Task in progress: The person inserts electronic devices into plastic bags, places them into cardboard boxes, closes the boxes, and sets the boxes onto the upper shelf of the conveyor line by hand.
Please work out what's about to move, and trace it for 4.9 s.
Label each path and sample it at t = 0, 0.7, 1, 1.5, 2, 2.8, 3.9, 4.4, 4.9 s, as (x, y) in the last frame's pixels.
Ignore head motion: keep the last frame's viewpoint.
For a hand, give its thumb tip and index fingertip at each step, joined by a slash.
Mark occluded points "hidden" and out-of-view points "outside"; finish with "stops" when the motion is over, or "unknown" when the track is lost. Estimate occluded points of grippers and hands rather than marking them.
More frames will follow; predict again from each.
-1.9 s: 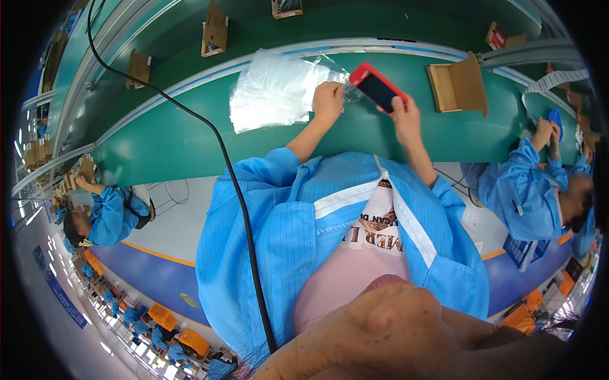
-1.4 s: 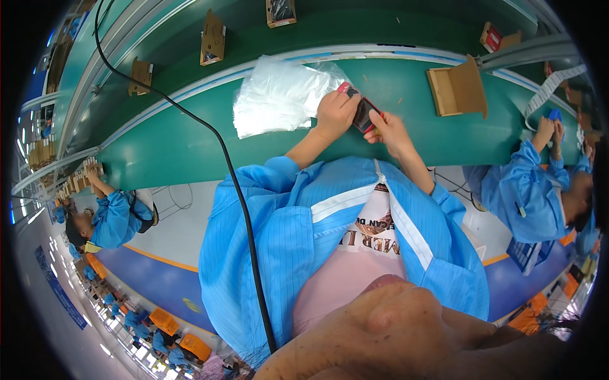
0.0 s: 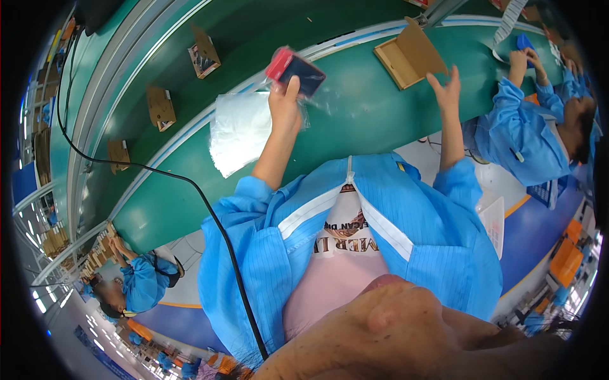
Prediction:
red handheld device: (296, 73) (325, 75) (333, 78) (334, 88) (220, 58) stops
brown cardboard box: (409, 57) (339, 81) (341, 79) (343, 82) (218, 58) stops
clear plastic bag: (301, 80) (325, 75) (333, 78) (334, 88) (220, 58) stops
red handheld device: outside outside outside outside outside hidden (358, 85) (338, 93) (320, 110)
brown cardboard box: outside outside outside outside outside (358, 68) (405, 61) stops
left hand: (297, 78)/(293, 68) (326, 89)/(308, 72) (331, 89)/(322, 63) (337, 90)/(327, 70) (324, 109)/(320, 95) (325, 108)/(321, 95) (288, 110)/(284, 109) (311, 113)/(310, 112) (310, 113)/(310, 108)
right hand: (433, 74)/(448, 72) (360, 96)/(361, 94) (359, 95)/(361, 93) (361, 92)/(362, 89) (343, 21)/(358, 13) (391, 92)/(378, 78) (356, 79)/(359, 54) (364, 90)/(359, 90) (337, 118)/(340, 115)

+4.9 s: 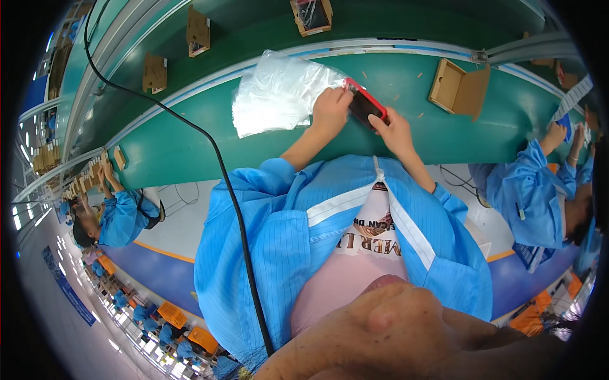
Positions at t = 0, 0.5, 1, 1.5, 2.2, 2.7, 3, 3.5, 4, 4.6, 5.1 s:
red handheld device: (366, 105) (355, 90) (365, 93) (369, 92) (384, 47) (386, 84) (388, 84) (385, 10) stops
brown cardboard box: (459, 89) (459, 89) (459, 89) (459, 89) (449, 86) (397, 83) (397, 81) (390, 8) stops
clear plastic bag: (325, 84) (351, 79) (363, 86) (369, 92) (382, 47) (385, 84) (387, 84) (385, 10) stops
clear plastic bag: hidden hidden hidden hidden hidden hidden hidden (325, 91) (319, 79) (303, 77) (300, 75)
left hand: (348, 102)/(351, 97) (357, 110)/(361, 105) (298, 70)/(294, 67) (363, 84)/(372, 85) (387, 63)/(386, 51) (386, 85)/(382, 65) (385, 87)/(391, 70) (330, 93)/(327, 89) (337, 89)/(335, 91) (339, 92)/(334, 91) (339, 80)/(334, 81)
right hand: (373, 116)/(377, 114) (368, 98)/(363, 100) (376, 103)/(370, 100) (382, 109)/(383, 106) (452, 103)/(455, 105) (410, 101)/(412, 97) (410, 98)/(413, 92) (403, 49)/(407, 43) (340, 86)/(340, 92) (345, 83)/(344, 91) (349, 79)/(349, 87)

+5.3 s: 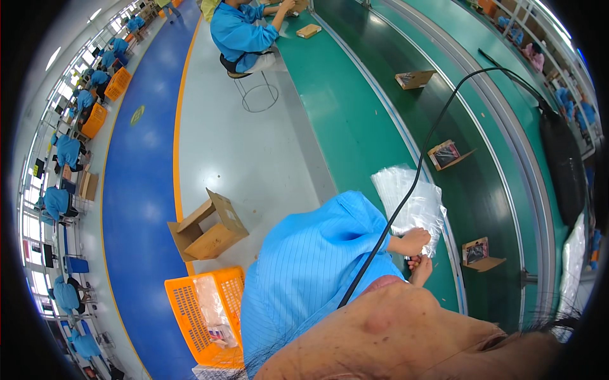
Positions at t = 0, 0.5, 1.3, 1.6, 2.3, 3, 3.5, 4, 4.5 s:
red handheld device: (488, 336) (488, 336) (487, 321) (485, 317) (469, 304) (441, 282) (434, 268) (437, 252) (439, 244)
brown cardboard box: (492, 336) (492, 336) (489, 326) (486, 321) (440, 284) (440, 321) stops
clear plastic bag: (422, 215) (425, 226) (437, 242) (436, 242) (438, 242) (435, 242) (432, 234) (451, 234) (443, 242)
left hand: (422, 246)/(424, 243) (415, 252)/(418, 249) (410, 246)/(414, 244) (409, 247)/(413, 245) (417, 247)/(419, 245) (412, 251)/(413, 250) (414, 246)/(413, 246) (424, 251)/(428, 250) (415, 242)/(422, 238)
right hand: (426, 254)/(421, 255) (426, 279)/(423, 279) (477, 320)/(471, 331) (477, 318)/(471, 322) (426, 306)/(437, 298) (433, 277)/(448, 280) (426, 279)/(424, 277) (424, 264)/(414, 262) (432, 253)/(427, 251)

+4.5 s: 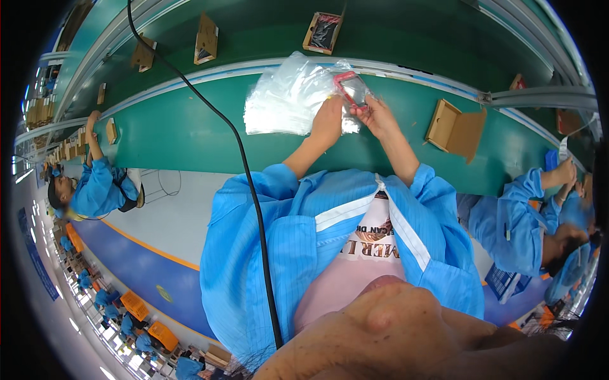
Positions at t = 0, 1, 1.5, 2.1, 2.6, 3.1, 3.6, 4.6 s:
red handheld device: (353, 94) (400, 121) (436, 94) (417, 112) (423, 94) (412, 43) stops
brown cardboard box: (455, 130) (455, 130) (429, 118) (425, 116) (431, 94) (421, 42) stops
clear plastic bag: (350, 92) (402, 129) (435, 93) (416, 112) (423, 94) (412, 43) stops
red handheld device: hidden hidden (515, 83) (515, 83) (515, 83) (515, 83) (515, 83) (495, 65)
brown cardboard box: hidden hidden (509, 79) (509, 79) (509, 79) (509, 79) (509, 79) (495, 71)
clear plastic bag: hidden hidden hidden hidden (353, 94) (343, 94) (339, 96) (347, 102)
left hand: (341, 112)/(342, 102) (384, 107)/(393, 109) (420, 99)/(422, 84) (404, 115)/(411, 97) (366, 119)/(369, 108) (356, 113)/(354, 112) (355, 109)/(354, 110) (357, 119)/(356, 115)
right hand: (367, 95)/(362, 99) (412, 159)/(408, 154) (438, 134)/(439, 135) (425, 130)/(427, 129) (441, 103)/(440, 104) (378, 100)/(376, 114) (367, 108)/(364, 116) (480, 74)/(490, 89)

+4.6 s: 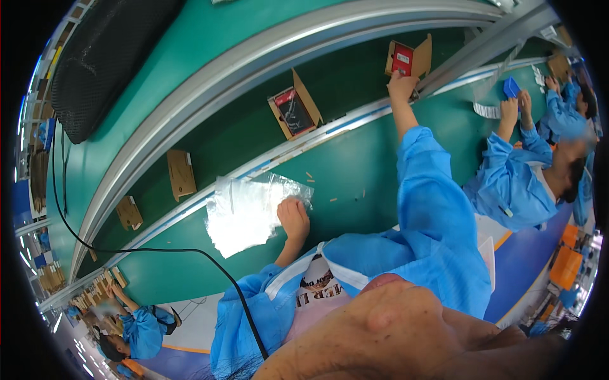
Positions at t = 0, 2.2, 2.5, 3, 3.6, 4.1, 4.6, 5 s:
red handheld device: (402, 61) (309, 236) (306, 242) (298, 245) (295, 214) (303, 212) (295, 199) (307, 185)
brown cardboard box: (409, 59) (405, 150) (405, 150) (405, 150) (405, 150) (405, 150) (405, 150) (393, 145)
clear plastic bag: (285, 194) (282, 206) (280, 208) (276, 230) (294, 205) (304, 205) (306, 199) (302, 182)
left hand: (302, 203)/(299, 201) (296, 196)/(296, 194) (294, 196)/(294, 195) (308, 213)/(309, 208) (275, 193)/(270, 188) (242, 198)/(234, 198) (293, 178)/(297, 174) (310, 166)/(305, 158)
right hand: (397, 71)/(416, 77) (337, 186)/(336, 189) (334, 213)/(335, 203) (324, 209)/(326, 208) (317, 195)/(315, 191) (326, 195)/(323, 189) (361, 199)/(359, 189) (400, 153)/(405, 160)

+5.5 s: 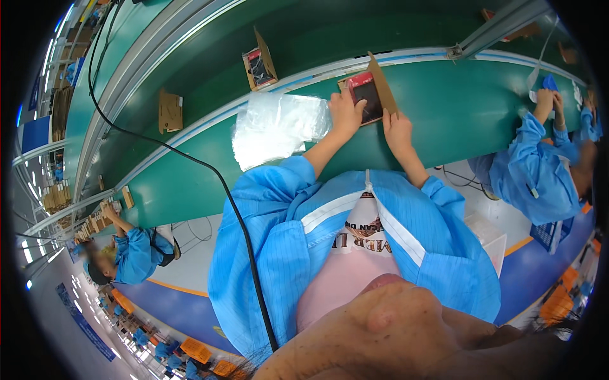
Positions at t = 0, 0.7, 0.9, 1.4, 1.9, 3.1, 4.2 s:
red handheld device: (364, 96) (373, 63) (367, 31) stops
brown cardboard box: (370, 93) (384, 60) (372, 28) stops
clear plastic bag: (364, 96) (373, 63) (367, 31) stops
red handheld device: hidden hidden (481, 18) (481, 18) (481, 18) (481, 18) (420, 56)
brown cardboard box: hidden hidden (487, 16) (487, 16) (487, 16) (487, 16) (421, 49)
left hand: (365, 102)/(355, 87) (335, 117)/(331, 107) (327, 119)/(324, 115) (337, 123)/(335, 120) (324, 112)/(324, 112) (335, 125)/(332, 124) (338, 123)/(335, 121)
right hand: (388, 111)/(390, 110) (400, 74)/(400, 84) (387, 64)/(389, 64) (339, 111)/(344, 120) (348, 108)/(354, 112) (430, 32)/(440, 33) (439, 72)/(438, 63)

